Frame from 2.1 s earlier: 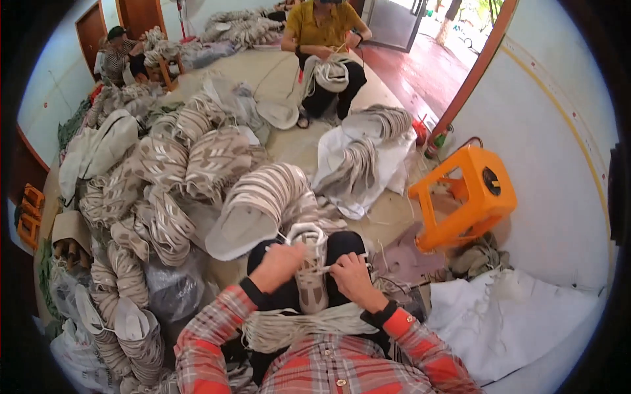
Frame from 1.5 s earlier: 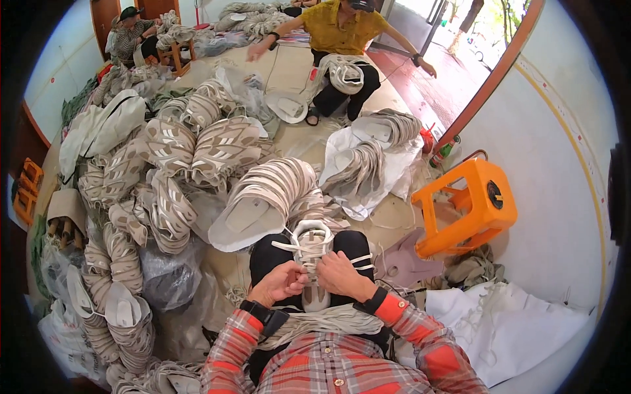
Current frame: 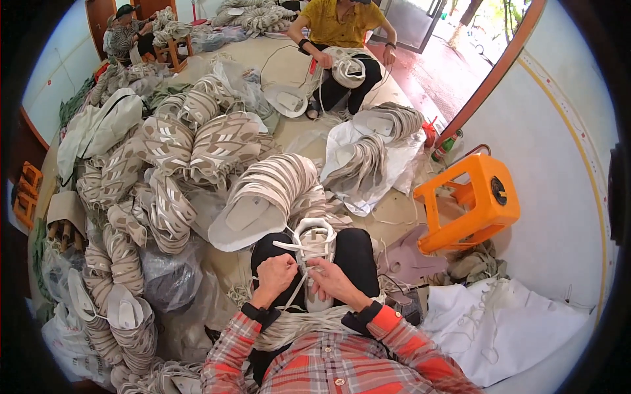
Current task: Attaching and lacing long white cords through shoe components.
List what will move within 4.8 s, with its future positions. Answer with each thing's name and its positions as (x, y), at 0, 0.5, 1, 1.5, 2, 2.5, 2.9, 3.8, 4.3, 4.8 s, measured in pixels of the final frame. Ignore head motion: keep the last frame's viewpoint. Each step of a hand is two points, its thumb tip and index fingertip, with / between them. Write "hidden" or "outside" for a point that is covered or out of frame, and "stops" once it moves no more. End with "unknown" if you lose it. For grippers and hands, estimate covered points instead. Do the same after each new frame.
long white shoelace: (302, 266) (303, 264) (301, 257) (299, 263) (294, 263) (390, 253) (414, 255) (312, 261) stops
left hand: (297, 264)/(292, 264) (299, 263)/(296, 263) (297, 264)/(293, 266) (291, 269)/(286, 274) (220, 269)/(219, 251) (298, 273)/(303, 267) (325, 268)/(331, 260) (292, 269)/(292, 268) (304, 260)/(300, 259) (308, 258)/(304, 256)
right hand: (312, 271)/(309, 264) (313, 272)/(304, 258) (309, 262)/(305, 260) (315, 257)/(316, 252) (339, 225)/(337, 222) (531, 218)/(530, 218) (573, 217)/(570, 213) (351, 254)/(349, 253) (343, 264)/(341, 264) unknown

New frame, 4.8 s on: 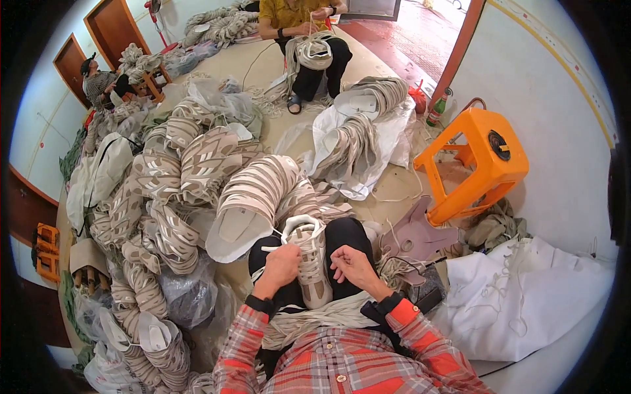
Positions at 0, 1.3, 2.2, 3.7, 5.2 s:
long white shoelace: (305, 256) (321, 249) (374, 272) (319, 259) (256, 249)
left hand: (300, 257)/(297, 256) (308, 297)/(307, 297) (357, 281)/(362, 275) (309, 249)/(312, 253) (111, 245)/(110, 243)

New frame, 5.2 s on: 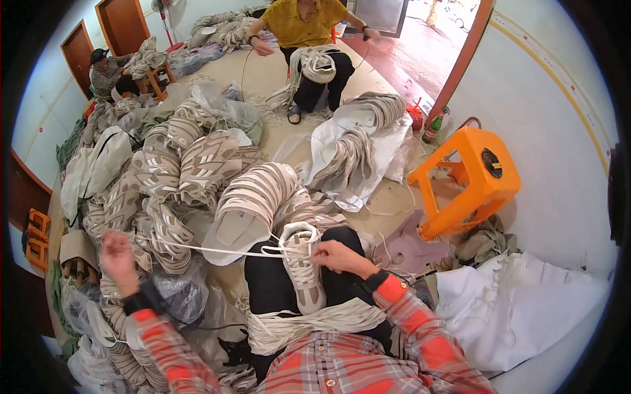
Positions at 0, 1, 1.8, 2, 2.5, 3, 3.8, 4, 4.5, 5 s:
long white shoelace: (251, 253) (289, 259) (283, 254) (283, 253) (279, 257) (296, 255) (328, 237) (344, 235) (360, 249) (337, 273)
left hand: (105, 239)/(104, 236) (281, 261)/(279, 261) (280, 260)/(278, 262) (280, 261)/(278, 266) (229, 264)/(230, 251) (282, 272)/(286, 268) (274, 266)/(279, 262) (284, 270)/(287, 264) (331, 265)/(329, 263) (337, 276)/(335, 274)
right hand: (315, 267)/(318, 266) (296, 263)/(294, 257) (291, 254)/(290, 257) (292, 255)/(290, 252) (303, 218)/(301, 218) (321, 178)/(316, 178) (439, 172)/(435, 174) (478, 165)/(473, 166) (443, 191)/(441, 190) (343, 276)/(344, 277)

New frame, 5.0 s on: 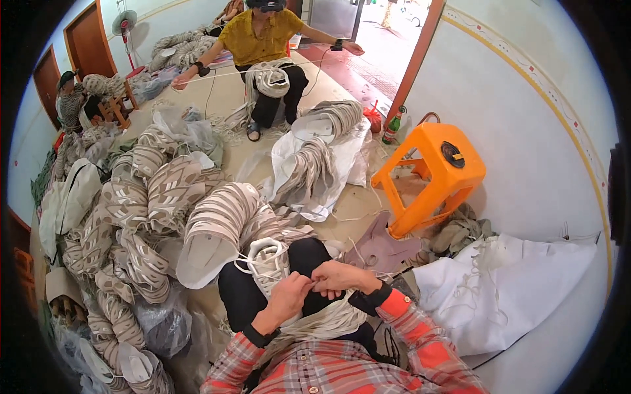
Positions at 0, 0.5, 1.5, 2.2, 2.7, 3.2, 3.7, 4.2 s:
long white shoelace: (310, 284) (318, 264) (283, 273) (281, 268) (275, 265) (273, 270) (264, 272) (259, 275)
left hand: (311, 286)/(308, 285) (273, 268)/(275, 262) (272, 264)/(274, 262) (277, 263)/(279, 261) (258, 257)/(257, 259) (259, 260)/(257, 264) (218, 264)/(219, 267) (211, 279)/(213, 282)
right hand: (316, 285)/(318, 286) (417, 238)/(412, 234) (294, 268)/(293, 265) (287, 265)/(289, 263) (295, 280)/(299, 279) (306, 275)/(308, 266) (305, 288)/(309, 284) (296, 282)/(300, 278)

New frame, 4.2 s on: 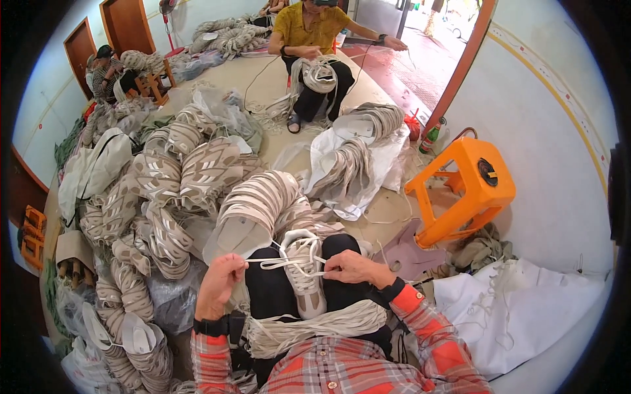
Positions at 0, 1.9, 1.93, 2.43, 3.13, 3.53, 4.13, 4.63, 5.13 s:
beige and white shoe upper: (305, 274) (303, 276) (300, 276) (268, 270) (229, 254) (248, 257) stops
long white shoelace: (292, 264) (298, 271) (296, 270) (265, 261) hidden hidden hidden hidden hidden
beige and white shoe upper: hidden hidden hidden (297, 253) (297, 253) (308, 274) (293, 281) (305, 292) (297, 290)
left hand: (243, 262)/(245, 265) (219, 245)/(206, 233) (218, 247)/(206, 236) (220, 245)/(217, 242) (213, 256)/(207, 245) (247, 264)/(233, 253) (267, 263)/(279, 268) (271, 289)/(267, 295) (269, 289)/(268, 296)
right hand: (327, 275)/(330, 273) (305, 246)/(305, 234) (301, 247)/(299, 235) (276, 252)/(272, 247) (237, 250)/(232, 243) (310, 255)/(301, 236) (292, 236)/(291, 230) (297, 247)/(290, 236) (302, 244)/(298, 238)

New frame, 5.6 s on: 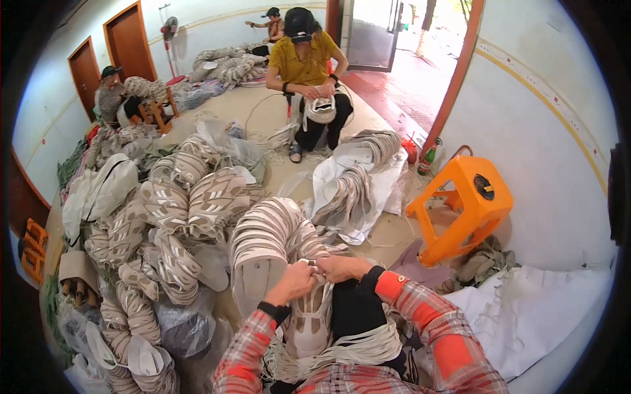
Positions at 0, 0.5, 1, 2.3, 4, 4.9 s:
beige and white shoe upper: (310, 307) (314, 306) (317, 304) (316, 298) (316, 298) (306, 293)
long white shoelace: hidden hidden hidden (324, 343) (293, 345) (244, 366)
left hand: (313, 273)/(313, 268) (322, 287)/(318, 271) (317, 295)/(306, 267) (317, 328)/(314, 310) (187, 317)/(185, 308) (306, 312)/(299, 298)
right hand: (324, 274)/(320, 268) (327, 285)/(326, 273) (330, 270)/(324, 257) (326, 340)/(330, 345) (368, 303)/(364, 295) (323, 310)/(320, 308)

